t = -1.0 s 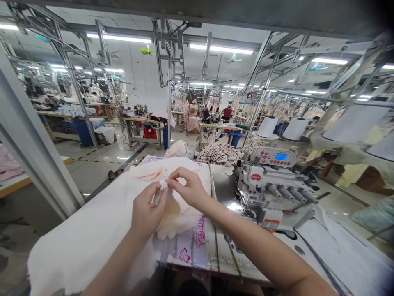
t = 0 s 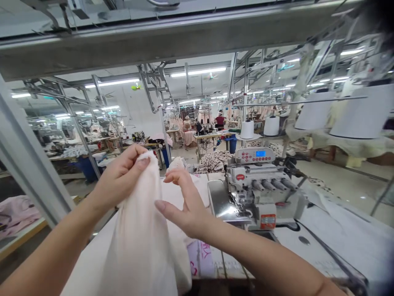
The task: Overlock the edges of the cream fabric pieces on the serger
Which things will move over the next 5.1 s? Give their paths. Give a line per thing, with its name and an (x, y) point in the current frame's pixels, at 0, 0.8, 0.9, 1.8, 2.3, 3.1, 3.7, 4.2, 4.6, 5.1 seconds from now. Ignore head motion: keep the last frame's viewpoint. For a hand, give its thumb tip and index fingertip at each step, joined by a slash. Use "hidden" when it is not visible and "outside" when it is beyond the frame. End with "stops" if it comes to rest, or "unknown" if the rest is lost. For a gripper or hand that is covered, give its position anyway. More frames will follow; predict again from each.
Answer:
cream fabric piece: (140, 234) (175, 233) (177, 232) (178, 232) (220, 254) (221, 254) (230, 254) (236, 251) (218, 248) (210, 238)
left hand: (150, 159)/(150, 161) (168, 138)/(156, 137) (152, 133)/(143, 128) (180, 145)/(177, 145) (245, 213)/(243, 215) (235, 204)/(235, 201) (235, 209)/(231, 210) (235, 221)/(234, 207) (213, 225)/(207, 223) (202, 202)/(195, 199)
right hand: (158, 205)/(164, 184) (189, 225)/(199, 233) (200, 220)/(211, 231) (203, 217)/(201, 206) (255, 232)/(250, 224) (248, 208)/(248, 211) (251, 240)/(251, 240) (261, 270)/(262, 269) (254, 270)/(259, 277) (251, 269)/(252, 272)

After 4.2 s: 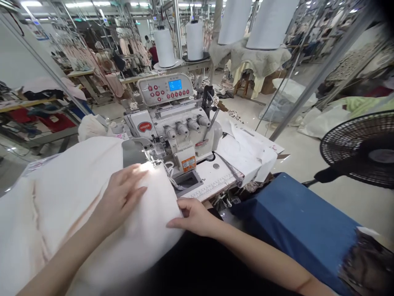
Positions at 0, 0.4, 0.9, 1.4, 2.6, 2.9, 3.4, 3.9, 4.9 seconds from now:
cream fabric piece: (140, 226) (123, 231) (109, 227) (123, 226) (120, 181) (118, 177) (118, 182) (113, 178) (107, 184)
left hand: (144, 189)/(145, 172) (119, 204)/(117, 202) (90, 187)/(94, 179) (143, 187)/(154, 178) (149, 187)/(162, 173) (149, 185)/(162, 172) (104, 206)/(104, 204) (150, 193)/(162, 179) (139, 228)/(148, 221)
right hand: (167, 229)/(173, 222) (163, 230)/(171, 228) (161, 230)/(166, 226) (160, 212)/(161, 204) (155, 195)/(163, 201) (147, 203)/(150, 201) (147, 201)/(144, 198) (157, 192)/(158, 200) (165, 228)/(151, 227)

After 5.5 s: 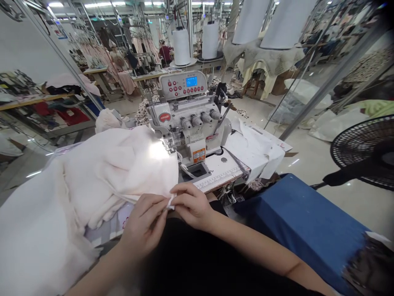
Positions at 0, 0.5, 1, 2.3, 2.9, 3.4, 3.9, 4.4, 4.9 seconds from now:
cream fabric piece: (134, 164) (138, 153) (124, 145) (111, 265) hidden hidden outside outside hidden
cream fabric piece: (52, 210) (52, 210) (52, 210) (52, 210) (52, 210) (52, 210) (15, 250) outside hidden
left hand: (163, 211)/(174, 203) (156, 188)/(165, 175) (148, 168)/(163, 160) (121, 250)/(109, 206) unknown
right hand: (175, 204)/(169, 204) (183, 198)/(179, 200) (178, 169)/(176, 171) (143, 243)/(138, 238) outside outside (132, 157)/(134, 154) (109, 144)/(110, 143) outside

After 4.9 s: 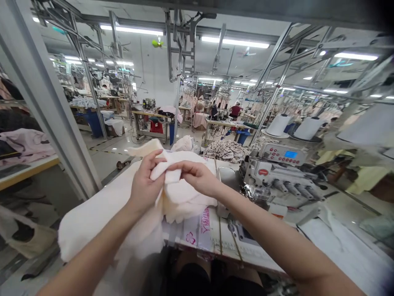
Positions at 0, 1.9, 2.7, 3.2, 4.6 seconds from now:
cream fabric piece: (145, 210) (154, 183) (199, 196) (208, 206) (213, 236)
left hand: (167, 170)/(159, 149) (208, 87)/(200, 98) (294, 126)/(265, 138) (235, 91)/(210, 100) (260, 207)/(258, 207)
right hand: (181, 179)/(170, 171) (221, 162)/(213, 164) (280, 194)/(267, 172) (306, 217)/(312, 223) (260, 210)/(259, 213)

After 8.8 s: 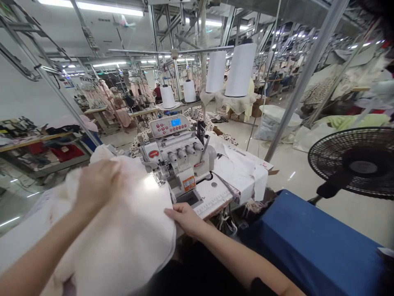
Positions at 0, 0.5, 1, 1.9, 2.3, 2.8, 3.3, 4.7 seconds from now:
cream fabric piece: (120, 226) (123, 218) (121, 209) (121, 206) (121, 209) (122, 199) (128, 197) (135, 202)
left hand: (121, 172)/(119, 169) (155, 202)/(166, 192) (159, 198)/(168, 188) (160, 198)/(168, 188) (158, 206)/(167, 196) (161, 198)/(167, 186) (161, 199)/(167, 187) (162, 238)/(169, 234)
right hand: (165, 211)/(166, 219) (157, 223)/(158, 217) (154, 220)/(158, 215) (162, 204)/(162, 217) (157, 226)/(164, 231) (156, 223)/(159, 220) (165, 216)/(171, 221) (170, 235)/(166, 229)

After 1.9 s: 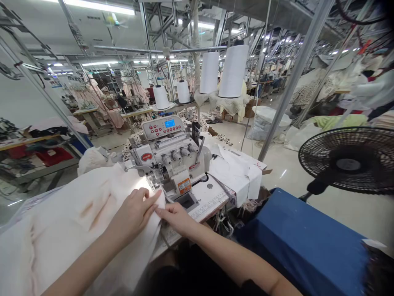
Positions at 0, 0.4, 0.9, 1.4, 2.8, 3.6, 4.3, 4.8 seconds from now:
cream fabric piece: (111, 214) (110, 217) (113, 207) (119, 203) (126, 209) (122, 200) (108, 190) hidden
left hand: (154, 203)/(162, 192) (151, 211)/(161, 201) (155, 203)/(161, 190) (155, 204)/(162, 191) (156, 247)/(163, 242) (138, 224)/(152, 205) (135, 190)/(141, 189) unknown
right hand: (155, 210)/(156, 223) (150, 234)/(158, 238) (149, 230)/(153, 226) (160, 223)/(166, 227) (164, 243)/(160, 236) (170, 227)/(169, 231) (163, 200)/(159, 198) unknown

